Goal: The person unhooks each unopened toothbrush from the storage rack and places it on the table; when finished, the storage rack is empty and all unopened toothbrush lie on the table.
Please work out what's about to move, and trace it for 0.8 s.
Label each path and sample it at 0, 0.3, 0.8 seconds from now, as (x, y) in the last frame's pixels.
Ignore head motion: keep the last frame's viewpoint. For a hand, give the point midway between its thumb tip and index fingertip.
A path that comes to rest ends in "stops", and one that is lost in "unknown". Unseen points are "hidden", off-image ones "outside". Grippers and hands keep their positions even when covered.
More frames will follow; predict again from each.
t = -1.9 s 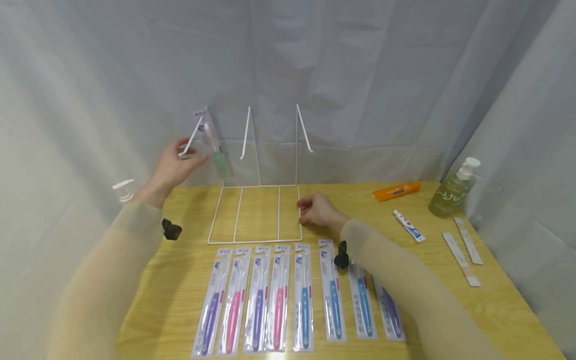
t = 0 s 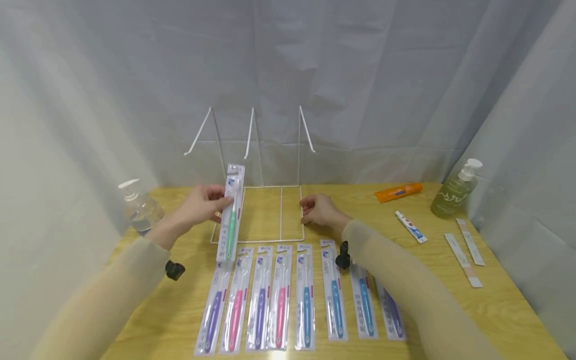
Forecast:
packaged green toothbrush: (231, 215) (215, 268) (199, 302)
left hand: (228, 200) (217, 247) (203, 275)

